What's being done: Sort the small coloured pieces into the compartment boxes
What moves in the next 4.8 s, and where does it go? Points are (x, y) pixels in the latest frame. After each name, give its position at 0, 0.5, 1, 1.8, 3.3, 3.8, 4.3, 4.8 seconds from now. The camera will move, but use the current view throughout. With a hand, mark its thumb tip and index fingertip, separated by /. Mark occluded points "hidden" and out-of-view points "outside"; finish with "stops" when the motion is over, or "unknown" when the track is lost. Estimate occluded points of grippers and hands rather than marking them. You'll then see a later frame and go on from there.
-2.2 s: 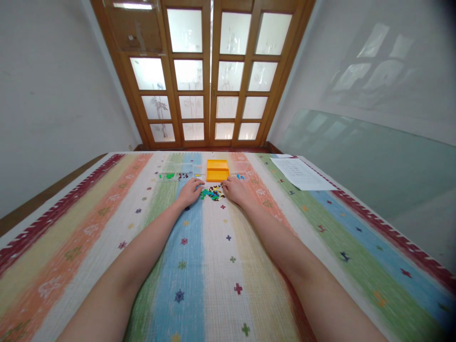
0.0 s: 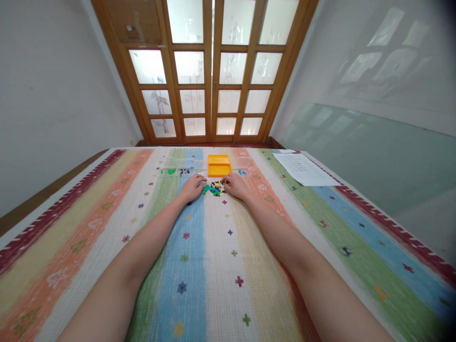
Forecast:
small pale button: (222, 181) (225, 176) (227, 172) (228, 175) (227, 173) (226, 172) (226, 172) hidden
left hand: (204, 183)/(208, 182) (205, 183)/(208, 182) (205, 184)/(208, 183) (207, 187)/(212, 184) (219, 193)/(223, 189) (215, 188)/(219, 190) stops
right hand: (225, 184)/(222, 183) (226, 180)/(224, 181) (230, 176)/(226, 173) (230, 177)/(226, 177) (230, 177)/(226, 177) (230, 178)/(224, 176) (230, 177)/(225, 175) (228, 176)/(224, 168)

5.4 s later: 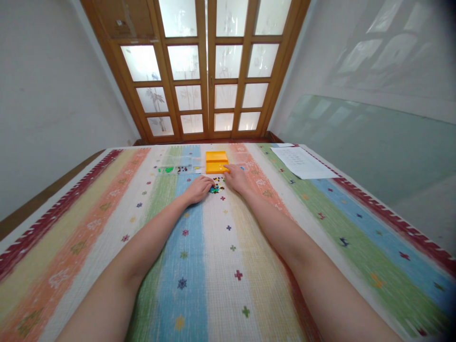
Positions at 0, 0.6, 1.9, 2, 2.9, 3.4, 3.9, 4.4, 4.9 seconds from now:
small dark button: hidden hidden (210, 177) (210, 177) (200, 169) (196, 167) hidden hidden hidden
left hand: (213, 184)/(217, 188) (194, 170)/(200, 172) (209, 180)/(210, 181) (209, 180)/(210, 181) (200, 171)/(201, 172) (197, 169)/(198, 169) (202, 175)/(204, 175) (204, 177)/(205, 178) (204, 178)/(206, 179)
right hand: (226, 173)/(223, 167) (225, 173)/(223, 168) (225, 173)/(222, 170) (225, 173)/(221, 171) (224, 174)/(222, 171) (223, 176)/(221, 177) (220, 180)/(219, 181) (214, 181)/(213, 181) (217, 176)/(216, 177)

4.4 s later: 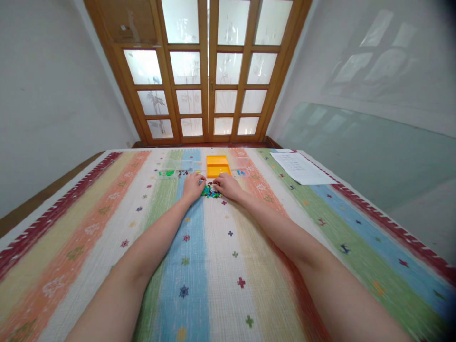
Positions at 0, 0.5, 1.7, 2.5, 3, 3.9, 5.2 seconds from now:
small yellow button: hidden (217, 179) (220, 181) (208, 172) (205, 167) hidden hidden
small dark button: hidden hidden hidden hidden hidden (211, 183) (197, 169)
left hand: (205, 181)/(206, 182) (206, 182)/(207, 183) (212, 184)/(213, 186) (192, 176)/(195, 178) (195, 177)/(197, 180) (211, 185)/(212, 186) (198, 171)/(199, 172)
right hand: (216, 185)/(214, 186) (218, 180)/(218, 181) (221, 184)/(221, 185) (209, 174)/(209, 175) (207, 168)/(206, 170) (228, 183)/(226, 184) (227, 184)/(225, 186)

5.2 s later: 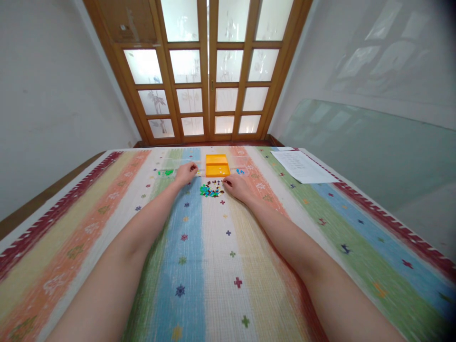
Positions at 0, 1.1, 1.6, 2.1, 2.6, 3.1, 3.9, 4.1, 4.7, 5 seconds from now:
left hand: (196, 170)/(197, 171) (201, 183)/(203, 185) (201, 185)/(203, 186) (202, 185)/(204, 186) (202, 185)/(203, 186) (202, 185)/(204, 186) (202, 185)/(203, 186) (201, 185)/(204, 186) (197, 181)/(199, 180) (193, 175)/(197, 173)
right hand: (226, 183)/(223, 185) (218, 184)/(215, 183) (218, 183)/(214, 184) (219, 185)/(218, 188) (218, 183)/(218, 185) (215, 187)/(215, 188) (215, 186)/(214, 187) (216, 181)/(214, 182) (224, 176)/(222, 177) (227, 179)/(225, 181)

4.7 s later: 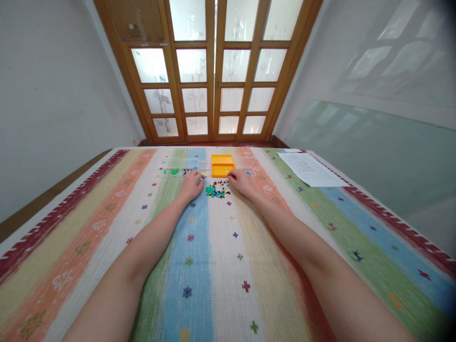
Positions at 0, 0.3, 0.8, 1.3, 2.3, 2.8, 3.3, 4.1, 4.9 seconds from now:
left hand: (203, 181)/(205, 180) (199, 175)/(203, 173) (202, 174)/(204, 177) (204, 175)/(208, 175) (192, 178)/(193, 172) (183, 177)/(183, 172) (184, 178)/(184, 175) (183, 178)/(184, 175) (198, 181)/(202, 181)
right hand: (230, 177)/(228, 178) (233, 180)/(231, 182) (232, 182)/(230, 184) (231, 182)/(229, 184) (234, 180)/(231, 182) (238, 179)/(236, 175) (236, 180)/(234, 175) (236, 180)/(234, 175) (216, 182)/(214, 181)

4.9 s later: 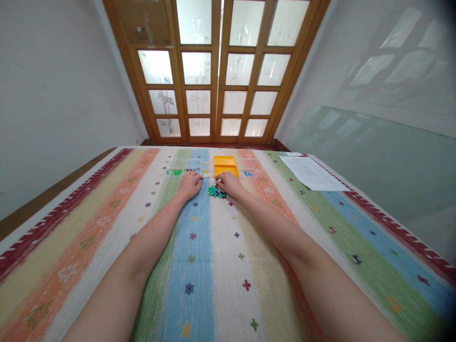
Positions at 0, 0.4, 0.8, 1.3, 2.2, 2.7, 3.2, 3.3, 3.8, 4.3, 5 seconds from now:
small pale button: hidden (215, 182) (215, 180) (228, 170) (235, 169) (232, 171) stops
left hand: (201, 181)/(204, 181) (202, 182)/(205, 182) (202, 182)/(205, 183) (203, 182)/(205, 183) (203, 182)/(205, 183) (223, 192)/(226, 186) (222, 191)/(225, 188) (222, 191)/(225, 189) (219, 192)/(224, 191) (220, 190)/(224, 190) (204, 176)/(207, 173)
right hand: (218, 182)/(217, 181) (217, 183)/(217, 184) (217, 182)/(216, 183) (230, 174)/(227, 173) (237, 172)/(233, 169) (235, 172)/(231, 171) (234, 173)/(230, 172) stops

